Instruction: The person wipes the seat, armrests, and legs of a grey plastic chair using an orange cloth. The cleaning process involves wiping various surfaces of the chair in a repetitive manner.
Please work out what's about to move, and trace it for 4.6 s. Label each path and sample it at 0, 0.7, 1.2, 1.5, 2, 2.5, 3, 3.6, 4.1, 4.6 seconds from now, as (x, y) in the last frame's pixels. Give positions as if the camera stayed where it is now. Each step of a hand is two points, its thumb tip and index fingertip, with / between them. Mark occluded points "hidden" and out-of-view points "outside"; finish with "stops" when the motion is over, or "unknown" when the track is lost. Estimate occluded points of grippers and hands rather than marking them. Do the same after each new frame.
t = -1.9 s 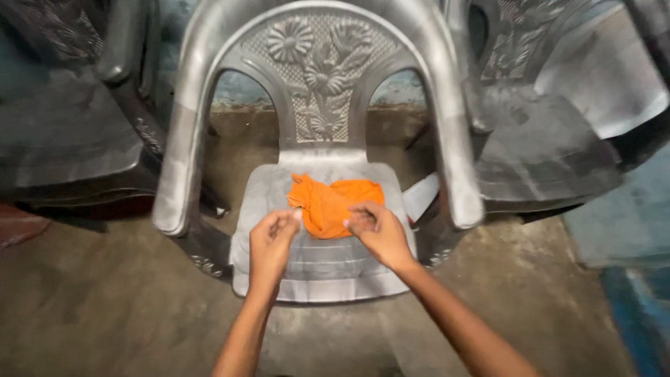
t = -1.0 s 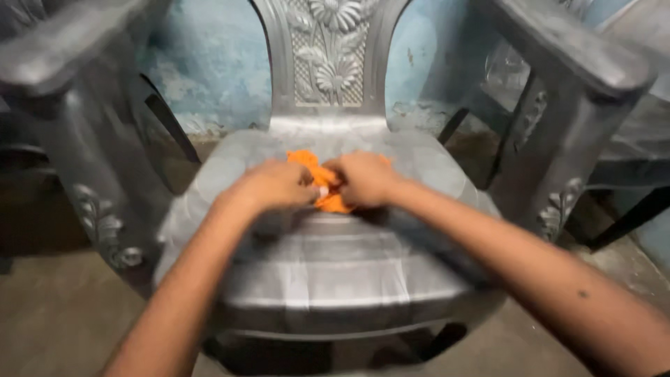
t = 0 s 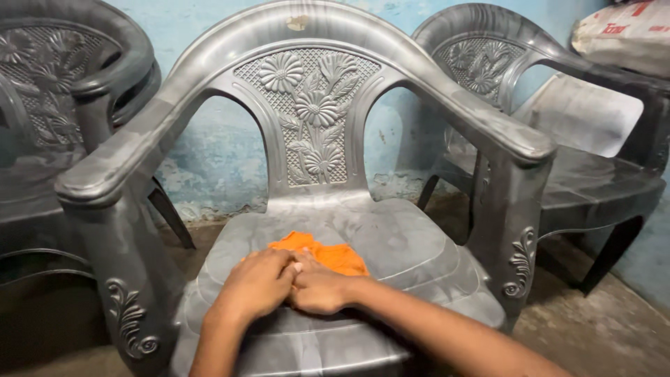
orange cloth: (317, 262) (417, 245) (277, 307) (325, 302) (404, 286) (272, 320) (373, 282) (402, 280) (388, 299) (274, 274)
left hand: (296, 267)/(294, 261) (288, 249)/(277, 231) (290, 244)/(285, 220) (295, 251)/(289, 229) (300, 271)/(293, 242) (304, 279)/(300, 257) (321, 280)/(318, 264) (345, 318)/(332, 258) (428, 305)/(409, 273) (293, 274)/(286, 256)
right hand: (284, 291)/(274, 270) (404, 265)/(405, 250) (234, 354)/(229, 304) (302, 348)/(293, 301) (377, 349)/(378, 278) (226, 367)/(228, 327) (345, 317)/(347, 272) (373, 311)/(374, 269) (434, 239)/(421, 230) (422, 237)/(409, 244)

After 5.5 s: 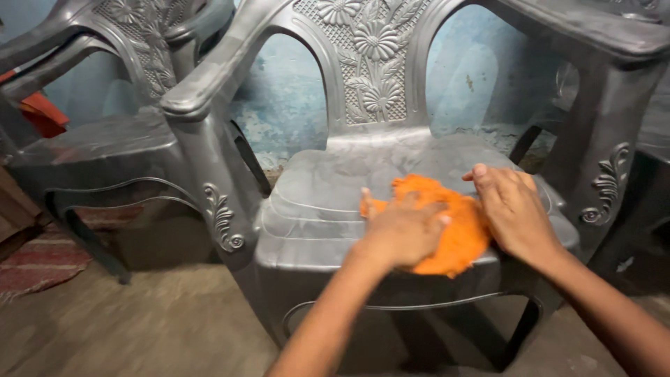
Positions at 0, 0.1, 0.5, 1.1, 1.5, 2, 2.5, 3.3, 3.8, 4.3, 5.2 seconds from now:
orange cloth: (431, 224) (408, 217) (301, 189) (289, 175) (352, 166) (419, 175) (453, 166) (328, 165) (305, 205) (476, 189) (294, 198)
left hand: (444, 220)/(443, 204) (417, 212)/(417, 198) (324, 193)/(312, 176) (322, 176)/(301, 155) (388, 168)/(370, 153) (457, 186)/(464, 172) (495, 188)/(494, 158) (357, 174)/(348, 159) (325, 227)/(322, 216) (474, 129)/(480, 171) (211, 126)/(139, 121)
right hand: (481, 172)/(469, 181) (478, 172)/(467, 182) (466, 179)/(467, 180) (444, 196)/(461, 174) (438, 202)/(454, 179) (465, 195)/(468, 183) (486, 181)/(498, 167) (482, 185)/(489, 167) (492, 185)/(499, 169) (473, 201)/(476, 136) (280, 209)/(296, 186)

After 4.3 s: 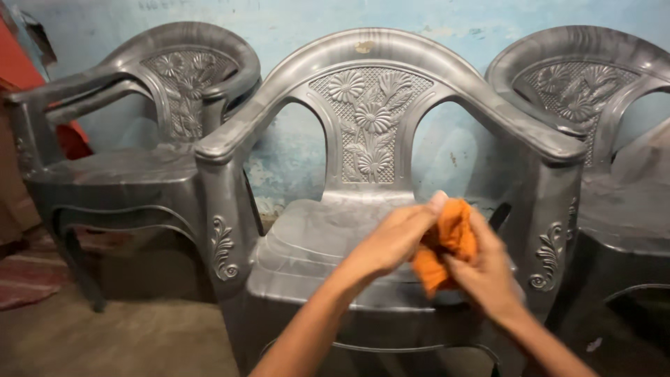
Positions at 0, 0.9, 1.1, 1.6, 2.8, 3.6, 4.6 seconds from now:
orange cloth: (445, 243) (295, 239) (293, 234) (275, 274) (283, 291) (471, 295) (506, 289)
left hand: (442, 197)/(449, 229) (239, 172)/(183, 162) (241, 174)/(190, 166) (243, 172)/(187, 162) (251, 237)/(197, 199) (249, 239)/(196, 196) (246, 240)/(193, 198)
right hand: (443, 252)/(446, 202) (283, 247)/(298, 229) (258, 241)/(254, 222) (238, 311)/(239, 285) (273, 320)/(264, 276) (442, 295)/(449, 274) (485, 299)/(488, 273)

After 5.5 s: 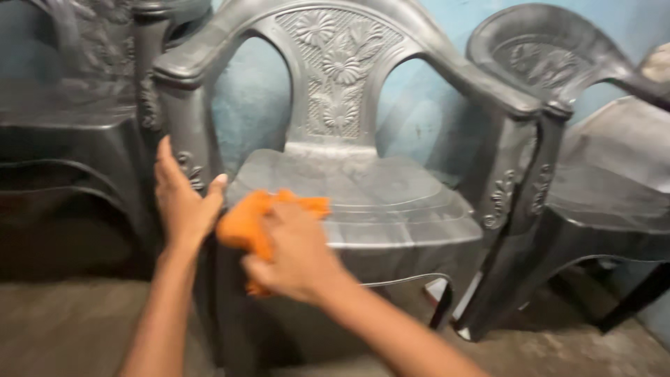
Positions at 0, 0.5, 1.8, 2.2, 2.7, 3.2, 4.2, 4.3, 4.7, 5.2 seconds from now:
orange cloth: (264, 230) (281, 238) (296, 213) (431, 203) (462, 221) (473, 233) (534, 230) (522, 222) (474, 291) (458, 327)
left hand: (221, 179)/(164, 136) (222, 183)/(167, 139) (223, 184)/(167, 138) (224, 180)/(163, 135) (346, 197)/(334, 173) (362, 214)/(346, 211) (366, 215)/(350, 211) (367, 215)/(350, 210) (368, 218)/(352, 211) (371, 218)/(356, 209)
right hand: (251, 260)/(257, 223) (276, 274)/(277, 232) (284, 208)/(295, 218) (417, 202)/(436, 214) (455, 215)/(456, 204) (475, 245)/(476, 224) (518, 233)/(522, 224) (501, 224)/(503, 216) (458, 301)/(455, 287) (444, 332)/(439, 321)

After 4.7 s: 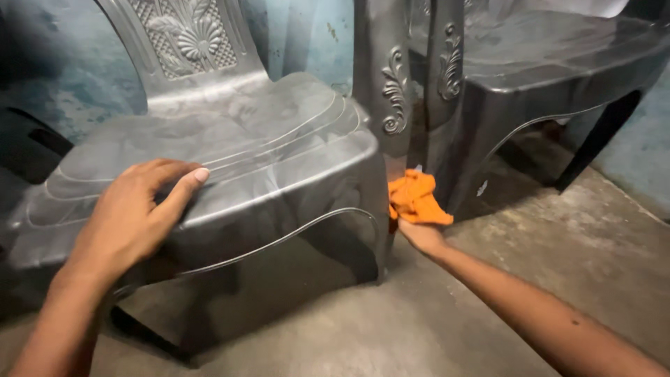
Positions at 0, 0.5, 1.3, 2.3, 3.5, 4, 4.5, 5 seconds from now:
orange cloth: (416, 199) (411, 238) (397, 272) (380, 229) (414, 164) (364, 149) (327, 107) (329, 102)
left hand: (199, 177)/(194, 171) (205, 175)/(199, 166) (205, 178)/(197, 169) (197, 174)/(193, 168) (203, 175)/(197, 169) (198, 177)/(193, 174) (195, 177)/(189, 170) (226, 222)/(174, 142)
right hand: (400, 215)/(396, 202) (398, 247)/(392, 238) (387, 274)/(386, 267) (386, 237)/(381, 214) (435, 163)/(427, 146) (380, 153)/(369, 122) (326, 92)/(317, 74) (334, 112)/(349, 111)

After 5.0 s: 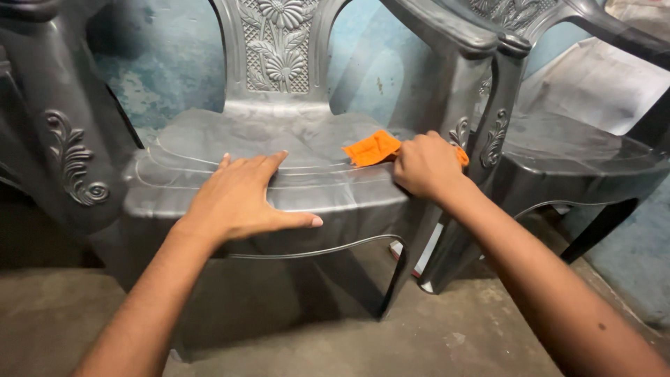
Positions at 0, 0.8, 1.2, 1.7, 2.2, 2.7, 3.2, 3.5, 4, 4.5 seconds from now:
orange cloth: (398, 151) (436, 190) (443, 246) (411, 305) (403, 353) (489, 101) (444, 126) (431, 168) (445, 100) (406, 184)
left hand: (314, 228)/(278, 152) (318, 225)/(288, 155) (321, 228)/(290, 159) (320, 228)/(288, 161) (315, 227)/(284, 158) (309, 230)/(278, 157) (308, 233)/(276, 161) (308, 235)/(275, 163) (305, 235)/(272, 164) (314, 224)/(279, 145)
right hand: (401, 159)/(412, 162) (449, 184)/(452, 175) (428, 253)/(428, 244) (405, 309)/(407, 311) (393, 342)/(394, 344) (517, 97)/(519, 76) (455, 143)/(442, 118) (455, 199)/(435, 174) (427, 129)/(409, 115) (403, 163)/(391, 146)

